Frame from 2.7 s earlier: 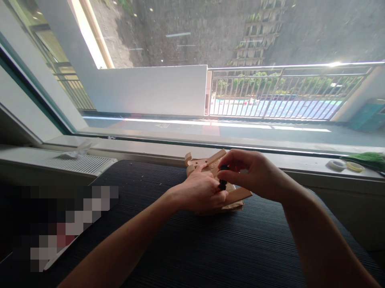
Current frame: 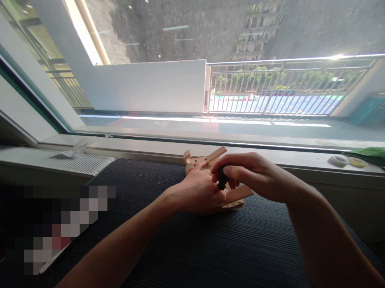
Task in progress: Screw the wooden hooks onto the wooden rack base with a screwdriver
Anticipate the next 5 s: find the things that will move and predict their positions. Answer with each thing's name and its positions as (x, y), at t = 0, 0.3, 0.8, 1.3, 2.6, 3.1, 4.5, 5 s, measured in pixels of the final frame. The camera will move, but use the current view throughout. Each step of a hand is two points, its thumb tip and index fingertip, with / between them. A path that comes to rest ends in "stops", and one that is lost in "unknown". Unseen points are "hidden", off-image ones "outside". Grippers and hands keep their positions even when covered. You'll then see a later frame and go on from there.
small black-handled screwdriver: (222, 178) (222, 181) (224, 184) (223, 183) (224, 183) (222, 183) (223, 189) (222, 190)
left hand: (230, 194)/(231, 183) (229, 191)/(236, 174) (235, 193)/(239, 183) (233, 194)/(237, 175) (237, 194)/(237, 176) (230, 194)/(230, 181) (212, 197)/(204, 203) (209, 196)/(204, 203)
right hand: (226, 172)/(212, 177) (222, 177)/(215, 185) (222, 178)/(217, 187) (222, 179)/(217, 188) (223, 177)/(217, 187) (220, 180)/(212, 178) (230, 189)/(231, 197) (227, 189)/(234, 196)

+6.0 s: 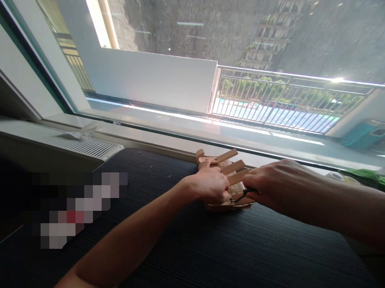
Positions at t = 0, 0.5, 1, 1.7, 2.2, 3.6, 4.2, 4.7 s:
small black-handled screwdriver: (246, 192) (245, 191) (247, 189) (249, 186) (250, 185) (246, 183) stops
left hand: (227, 194)/(221, 199) (227, 194)/(221, 199) (228, 194)/(221, 197) (235, 190)/(231, 196) (237, 198)/(233, 200) (237, 195)/(234, 199) (237, 198)/(233, 195) (247, 202)/(236, 195)
right hand: (253, 187)/(254, 199) (254, 186)/(241, 192) unknown

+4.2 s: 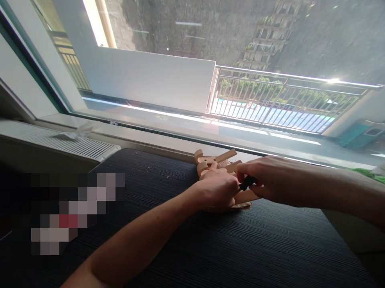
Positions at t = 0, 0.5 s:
left hand: (235, 198)/(231, 195) (245, 202)/(234, 195)

